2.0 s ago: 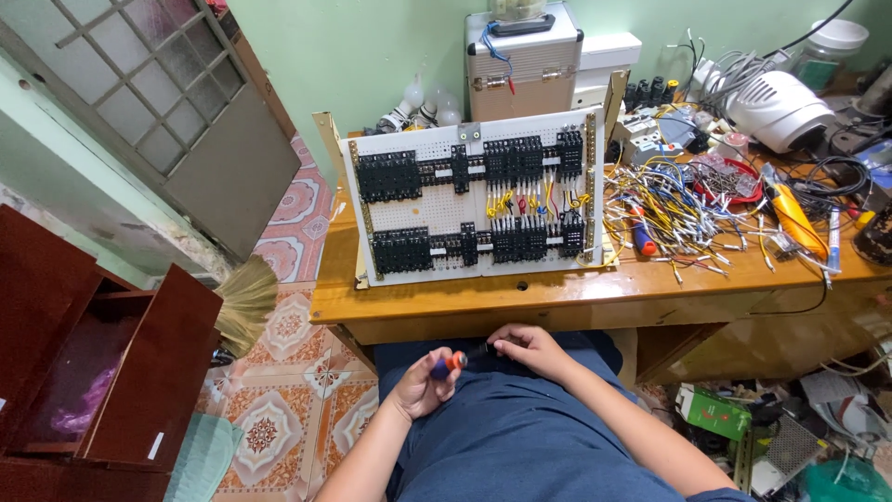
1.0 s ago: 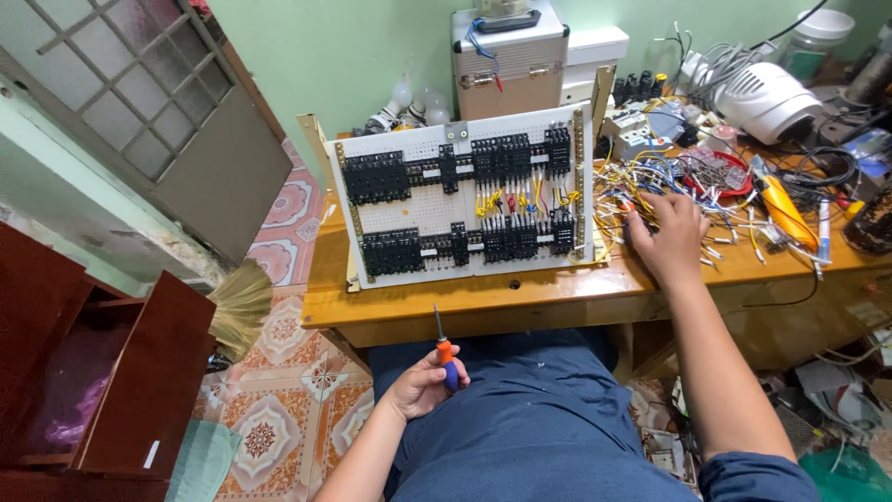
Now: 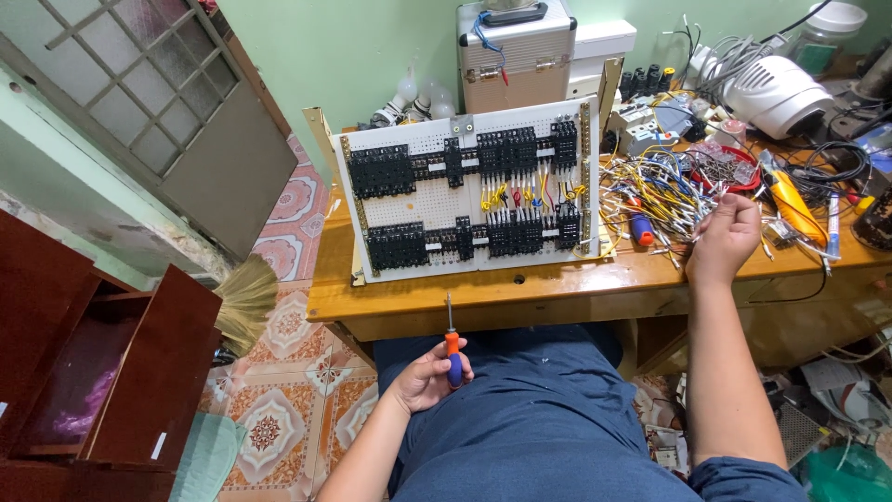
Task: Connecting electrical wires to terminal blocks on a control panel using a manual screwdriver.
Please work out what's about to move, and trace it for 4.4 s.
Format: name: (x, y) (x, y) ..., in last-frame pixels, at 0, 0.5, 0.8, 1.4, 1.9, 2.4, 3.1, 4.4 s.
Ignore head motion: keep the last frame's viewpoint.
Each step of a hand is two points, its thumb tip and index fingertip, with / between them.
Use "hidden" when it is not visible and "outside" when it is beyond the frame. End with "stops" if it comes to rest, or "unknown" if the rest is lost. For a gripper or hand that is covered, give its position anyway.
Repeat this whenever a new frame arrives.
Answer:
right hand: (732, 192)/(722, 204) (718, 192)/(710, 202) (699, 177)/(698, 181) (640, 189)/(646, 183) (655, 185)/(655, 179) (670, 176)/(674, 186) (666, 182)/(656, 182) (695, 221)/(695, 225)

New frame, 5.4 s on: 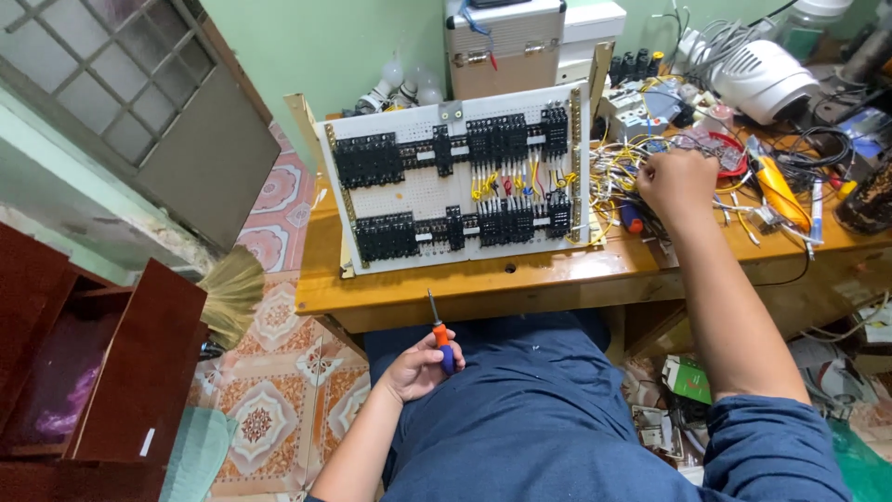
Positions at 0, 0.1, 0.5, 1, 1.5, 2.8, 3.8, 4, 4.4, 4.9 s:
orange and blue screwdriver: (442, 337) (442, 338) (440, 337) (441, 339) (476, 342) (500, 361) (496, 352) (500, 353) (495, 353) (480, 349)
short yellow wire with ferrules: hidden hidden hidden (606, 241) (498, 336) (516, 324) (518, 315) (522, 315) (518, 320) (506, 316)
left hand: (442, 357)/(454, 335) (444, 357)/(455, 335) (443, 356)/(453, 334) (444, 357)/(455, 338) (505, 353)/(503, 345) (517, 357)/(520, 340) (510, 345)/(511, 331) (512, 345)/(513, 331) (515, 344)/(515, 332) (501, 345)/(504, 334)
right hand: (642, 172)/(648, 174) (640, 177)/(649, 173) (651, 190)/(653, 175) (612, 229)/(610, 216) (506, 334)/(501, 325) (508, 312)/(516, 293) (519, 294)/(532, 286) (526, 290)/(541, 286) (515, 300)/(530, 291) (507, 303)/(506, 298)

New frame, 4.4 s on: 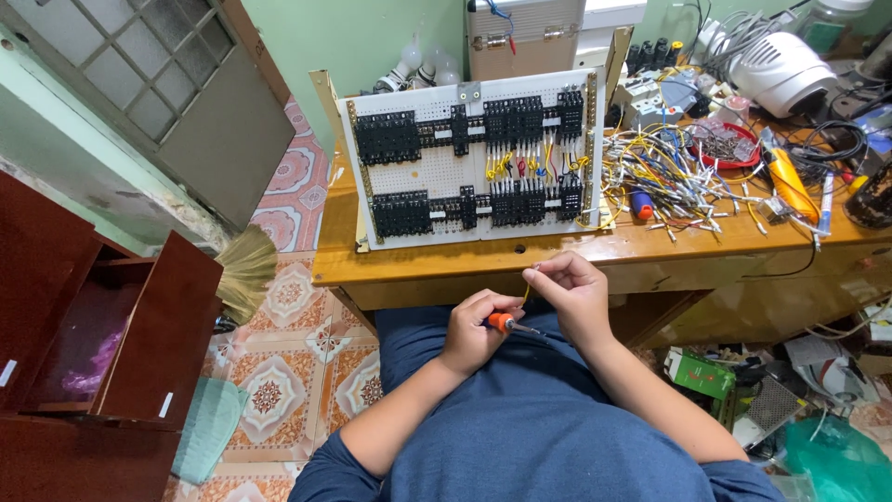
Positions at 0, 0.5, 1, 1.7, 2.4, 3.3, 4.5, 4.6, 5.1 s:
orange and blue screwdriver: (503, 322) (489, 319) (487, 317) (463, 306) (466, 310) (464, 307) (414, 123) (416, 121) (450, 138)
short yellow wire with ferrules: (527, 291) (515, 289) (508, 289) (467, 140) (471, 164) (471, 164) (462, 150) (461, 150) (492, 134)
left hand: (522, 314)/(524, 303) (509, 316)/(512, 305) (509, 315)/(510, 302) (482, 303)/(485, 298) (484, 308)/(487, 302) (486, 307)/(483, 293) (417, 121)/(408, 101) (419, 118)/(406, 98) (454, 142)/(456, 125)
right hand: (525, 273)/(539, 265) (516, 277)/(516, 272) (505, 271)/(508, 266) (465, 125)/(465, 130) (470, 149)/(468, 149) (471, 150)/(474, 152) (460, 153)/(467, 151) (460, 154)/(466, 152) (486, 135)/(486, 132)

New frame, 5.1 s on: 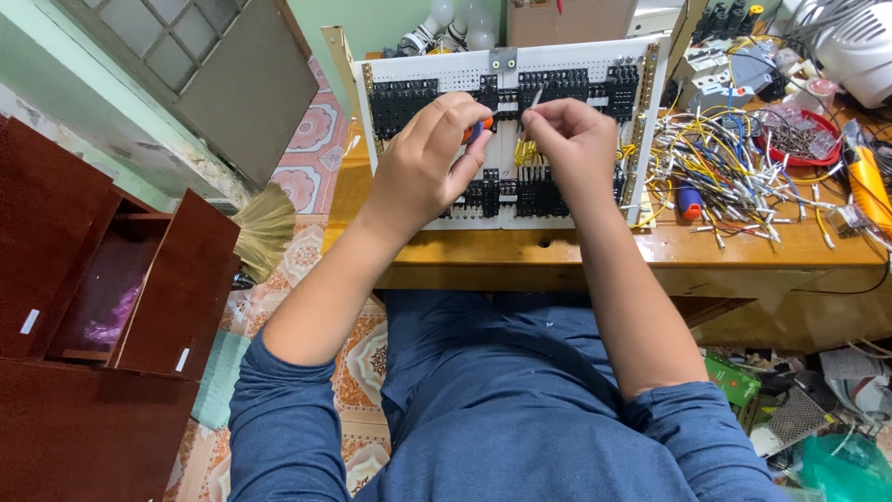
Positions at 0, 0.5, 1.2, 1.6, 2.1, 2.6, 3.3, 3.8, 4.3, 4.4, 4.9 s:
orange and blue screwdriver: (479, 127) (495, 135) hidden hidden (507, 120) (504, 122) (506, 112) hidden hidden hidden (500, 116)
short yellow wire with ferrules: (530, 117) (535, 130) (512, 140) (514, 137) (516, 133) hidden hidden hidden hidden hidden hidden
left hand: (484, 131)/(488, 111) (501, 140)/(506, 123) (510, 142)/(526, 104) (504, 136)/(515, 117) (513, 135)/(504, 105) (518, 140)/(515, 52) (501, 128)/(516, 36) (504, 128)/(517, 55) (517, 137)/(539, 79) (513, 130)/(526, 72) (507, 116)/(519, 38)
right hand: (522, 118)/(522, 114) (531, 130)/(535, 120) (507, 145)/(512, 132) (512, 131)/(512, 129) (513, 133)/(518, 137) (520, 141)/(522, 152) (512, 146)/(512, 153) (508, 138)/(513, 154) (504, 142)/(511, 149) (508, 143)/(513, 152) (506, 135)/(513, 150)

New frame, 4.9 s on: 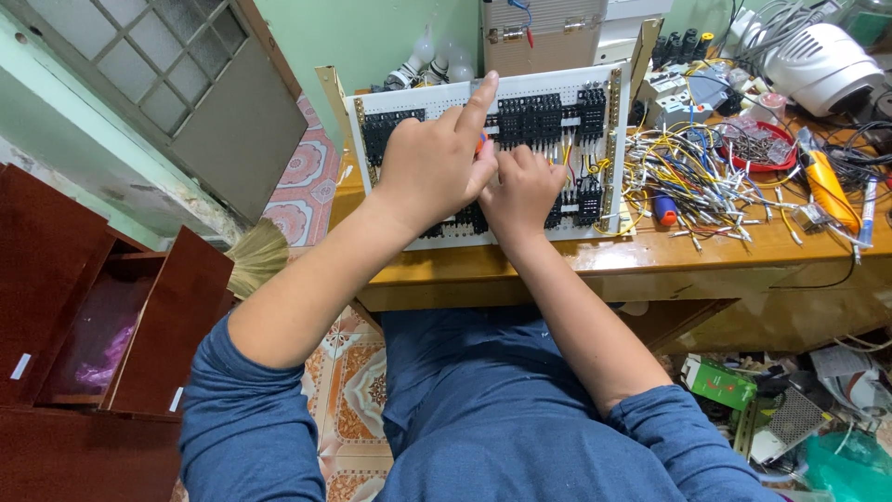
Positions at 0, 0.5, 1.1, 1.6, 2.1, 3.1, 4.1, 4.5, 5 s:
left hand: (487, 144)/(493, 76) (486, 134)/(475, 71) (489, 136)/(481, 75) (491, 136)/(483, 75) (489, 138)/(483, 76) (504, 140)/(489, 81) (480, 151)/(509, 118) (483, 149)/(500, 118) (482, 154)/(501, 123)

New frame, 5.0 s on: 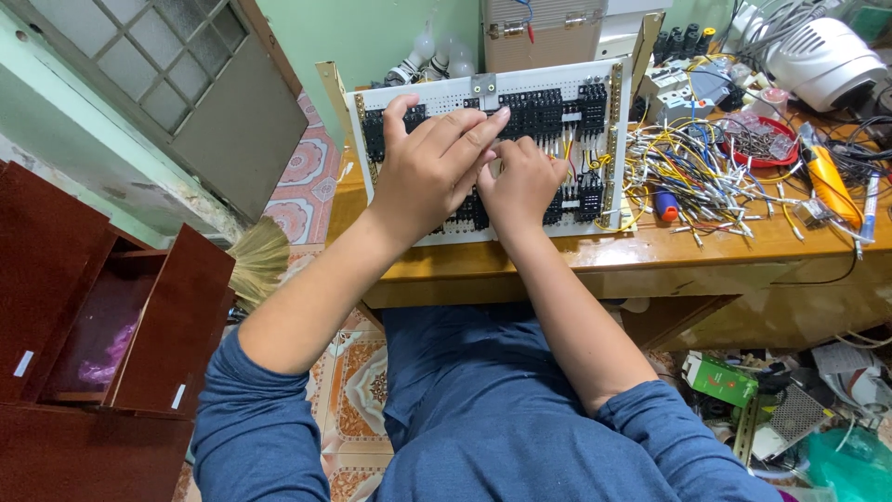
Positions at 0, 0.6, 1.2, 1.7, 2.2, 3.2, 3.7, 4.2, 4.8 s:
orange and blue screwdriver: hidden hidden hidden (444, 211) (463, 227) (482, 228) (491, 228) stops
left hand: (485, 147)/(504, 115) (476, 148)/(499, 113) (492, 156)/(507, 119) (446, 226)/(441, 198) (468, 240)/(464, 213) (486, 239)/(501, 213) (513, 253)/(518, 222) (491, 246)/(491, 194) (493, 247)/(489, 201)
right hand: (493, 158)/(493, 161) (491, 168)/(491, 175) (478, 181)/(501, 189) (491, 187)/(496, 187) (490, 185)/(496, 184) (487, 183)/(492, 183) (493, 191)/(498, 189) stops

